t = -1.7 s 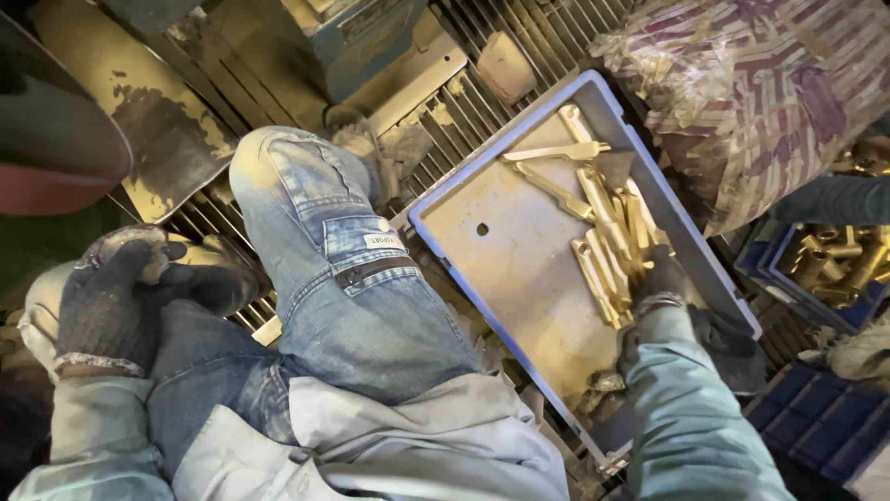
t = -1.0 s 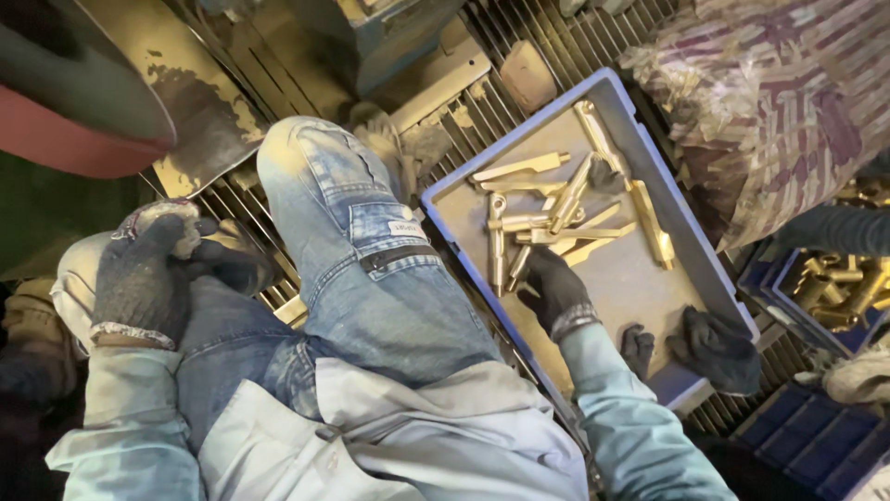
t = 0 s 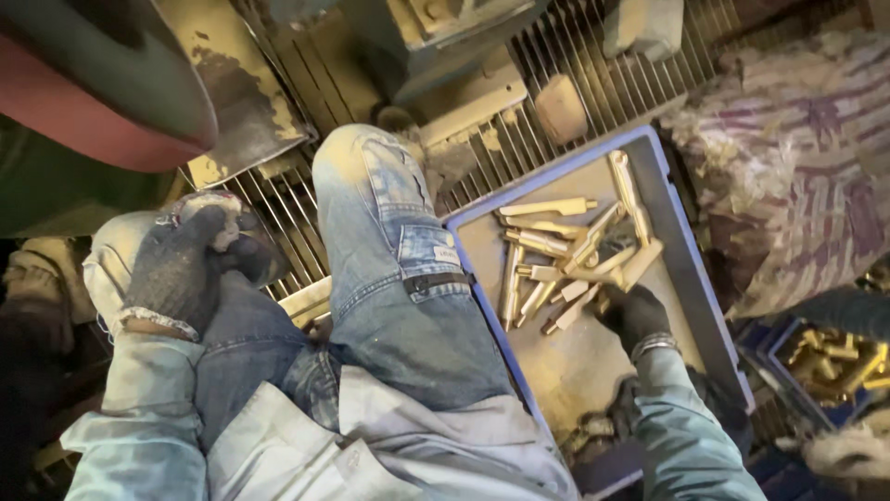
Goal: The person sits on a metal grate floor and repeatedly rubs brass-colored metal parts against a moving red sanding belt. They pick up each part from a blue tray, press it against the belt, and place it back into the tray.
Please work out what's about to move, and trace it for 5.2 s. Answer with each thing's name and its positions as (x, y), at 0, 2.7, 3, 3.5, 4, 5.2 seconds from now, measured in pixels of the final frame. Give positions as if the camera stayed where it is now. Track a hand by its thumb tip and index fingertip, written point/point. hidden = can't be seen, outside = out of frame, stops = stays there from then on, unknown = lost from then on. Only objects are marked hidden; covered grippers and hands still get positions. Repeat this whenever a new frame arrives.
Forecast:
brass lever handle: (608, 284) (615, 270) (348, 241) (102, 270) (256, 196) (217, 170)
left hand: (212, 211)/(230, 206) outside/(44, 202) (161, 251)/(217, 242) (80, 274)/(142, 259) outside outside
right hand: (611, 283)/(607, 287) (604, 319)/(601, 288) (442, 289)/(412, 247) (277, 252)/(267, 196) (354, 170)/(342, 159) (312, 141)/(305, 141)

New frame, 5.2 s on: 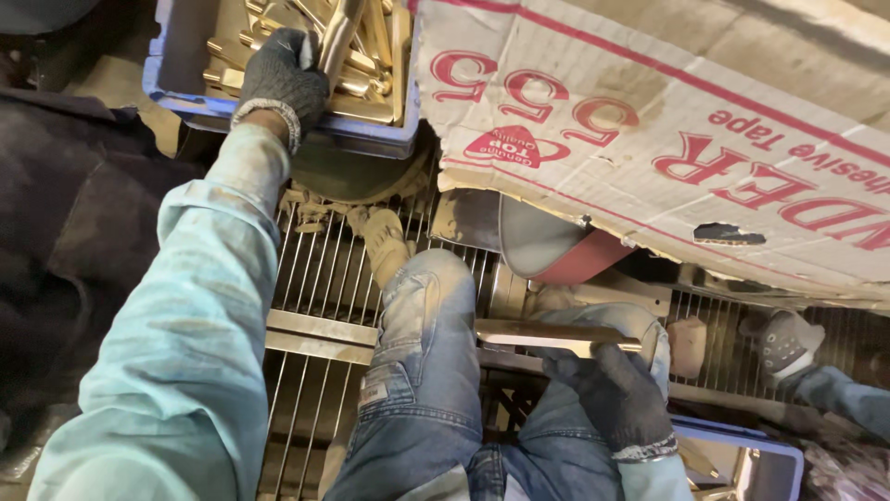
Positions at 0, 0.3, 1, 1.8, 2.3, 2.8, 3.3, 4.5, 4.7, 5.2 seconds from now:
brass lever handle: (556, 337) (532, 341) (572, 365) (502, 313) (467, 308) (576, 332) (607, 400) (461, 307) (510, 317) (552, 328)
brass lever handle: (341, 33) (314, 74) (314, 74) (314, 74) (314, 74) (314, 74) (314, 74) hidden hidden hidden
left hand: (309, 67)/(308, 50) (267, 146)/(281, 149) (531, 375)/(532, 355) (463, 310)/(465, 311) (435, 308)/(434, 312) (536, 320)/(531, 323) (562, 400)/(571, 374) (428, 307)/(427, 316) (474, 308)/(472, 310) (511, 318)/(508, 315)
right hand: (611, 350)/(592, 335) (586, 348)/(567, 330) (595, 401)/(598, 360) (529, 335)/(525, 320) (498, 329)/(494, 315) (604, 357)/(600, 335) (625, 435)/(639, 392) (492, 323)/(486, 311) (540, 335)/(533, 321) (580, 353)/(569, 342)

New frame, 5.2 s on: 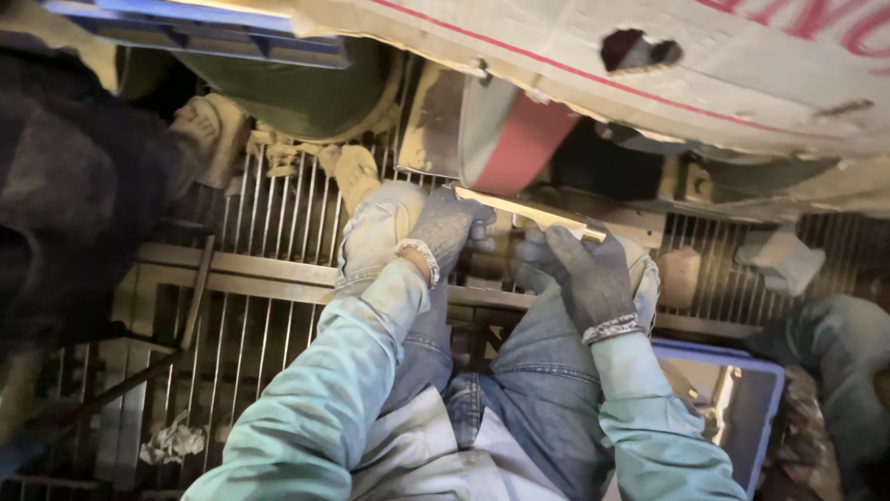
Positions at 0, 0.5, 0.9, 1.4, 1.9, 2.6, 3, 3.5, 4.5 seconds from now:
brass lever handle: (530, 214) (430, 198) (536, 213) (467, 203) (474, 208) (506, 207) (447, 199) (576, 225) (503, 209)
left hand: (488, 209)/(486, 208) (395, 200)/(393, 202) (493, 208)/(493, 210) (432, 203)/(431, 210) (437, 203)/(436, 213) (469, 201)/(467, 214) (416, 223)/(421, 223) (528, 216)/(525, 227) (464, 203)/(465, 212)
right hand: (557, 232)/(548, 227) (465, 211)/(461, 208) (562, 232)/(555, 228) (499, 218)/(491, 219) (505, 220)/(496, 219) (539, 221)/(525, 224) (479, 211)/(466, 225) (610, 240)/(600, 232) (535, 219)/(526, 227)

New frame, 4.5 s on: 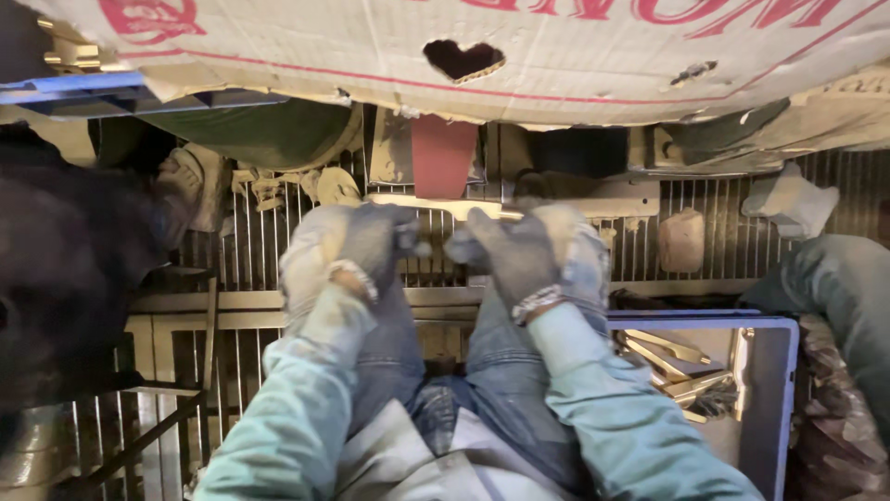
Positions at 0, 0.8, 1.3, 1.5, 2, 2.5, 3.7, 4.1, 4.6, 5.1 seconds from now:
brass lever handle: (445, 207) (392, 209) (478, 205) (508, 207) (407, 208) (442, 207) (417, 201) (501, 211) (489, 245) (486, 244)
left hand: (408, 208)/(411, 218) (370, 241)/(368, 230) (436, 208)/(435, 215) (464, 205)/(465, 214) (376, 230)/(371, 227) (403, 210)/(409, 218) (379, 210)/(381, 217) (456, 222)/(460, 228) (443, 263)/(452, 228) (437, 260)/(447, 230)
right hand: (473, 212)/(472, 220) (424, 211)/(420, 233) (506, 212)/(501, 218) (537, 214)/(526, 216) (434, 211)/(427, 236) (470, 211)/(466, 229) (446, 206)/(443, 226) (530, 223)/(521, 231) (522, 272)/(519, 232) (517, 273)/(515, 231)

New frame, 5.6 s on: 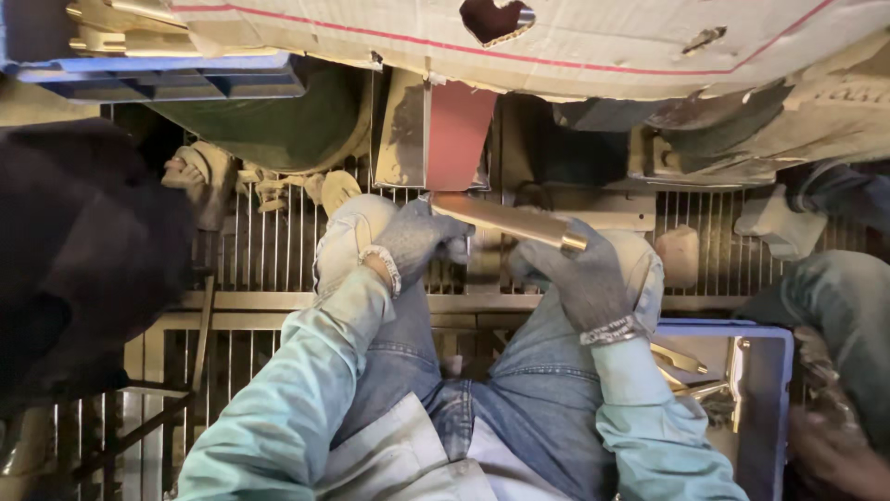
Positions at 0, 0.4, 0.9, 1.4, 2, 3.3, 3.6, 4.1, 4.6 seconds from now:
brass lever handle: (508, 221) (470, 205) (403, 200) (502, 211) (443, 259) hidden hidden hidden hidden
brass lever handle: hidden hidden hidden hidden hidden (832, 471) (832, 471) (716, 443) (730, 436)
left hand: (466, 225)/(469, 217) (428, 208)/(431, 212) (374, 204)/(374, 205) (466, 226)/(468, 220) (361, 233)/(392, 239) (440, 256)/(448, 244) (447, 240)/(457, 236) (458, 235)/(463, 244) (468, 245)/(465, 243)
right hand: (526, 247)/(529, 226) (494, 220)/(509, 204) (428, 211)/(430, 212) (526, 227)/(530, 217) (477, 280)/(477, 246) (554, 262)/(556, 242) (713, 335)/(725, 324) (631, 425)/(648, 438) (642, 408)/(655, 419)

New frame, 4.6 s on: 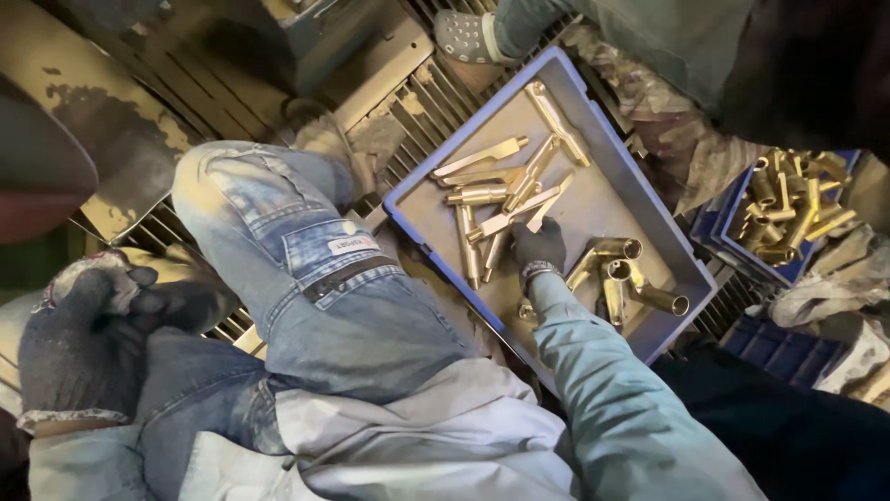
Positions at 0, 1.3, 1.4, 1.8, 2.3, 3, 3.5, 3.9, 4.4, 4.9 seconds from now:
brass lever handle: (548, 205) (134, 335) (86, 339) outside outside outside outside outside (53, 302) (57, 270)
left hand: (123, 287)/(127, 285) (22, 336)/(101, 331) (8, 335)/(92, 327) (87, 285)/(116, 287) (140, 237)/(146, 233) (38, 281)/(47, 286) (75, 277)/(94, 283) (60, 259)/(77, 251) outside/(23, 304) outside/(0, 273)
right hand: (518, 226)/(541, 222) (233, 343)/(188, 291) (223, 326)/(195, 268) (160, 241)/(141, 198) (169, 192)/(167, 166) (68, 230)/(95, 226) (97, 231)/(120, 225) (123, 225)/(122, 205) (118, 300)/(107, 249) (116, 276)/(103, 231)

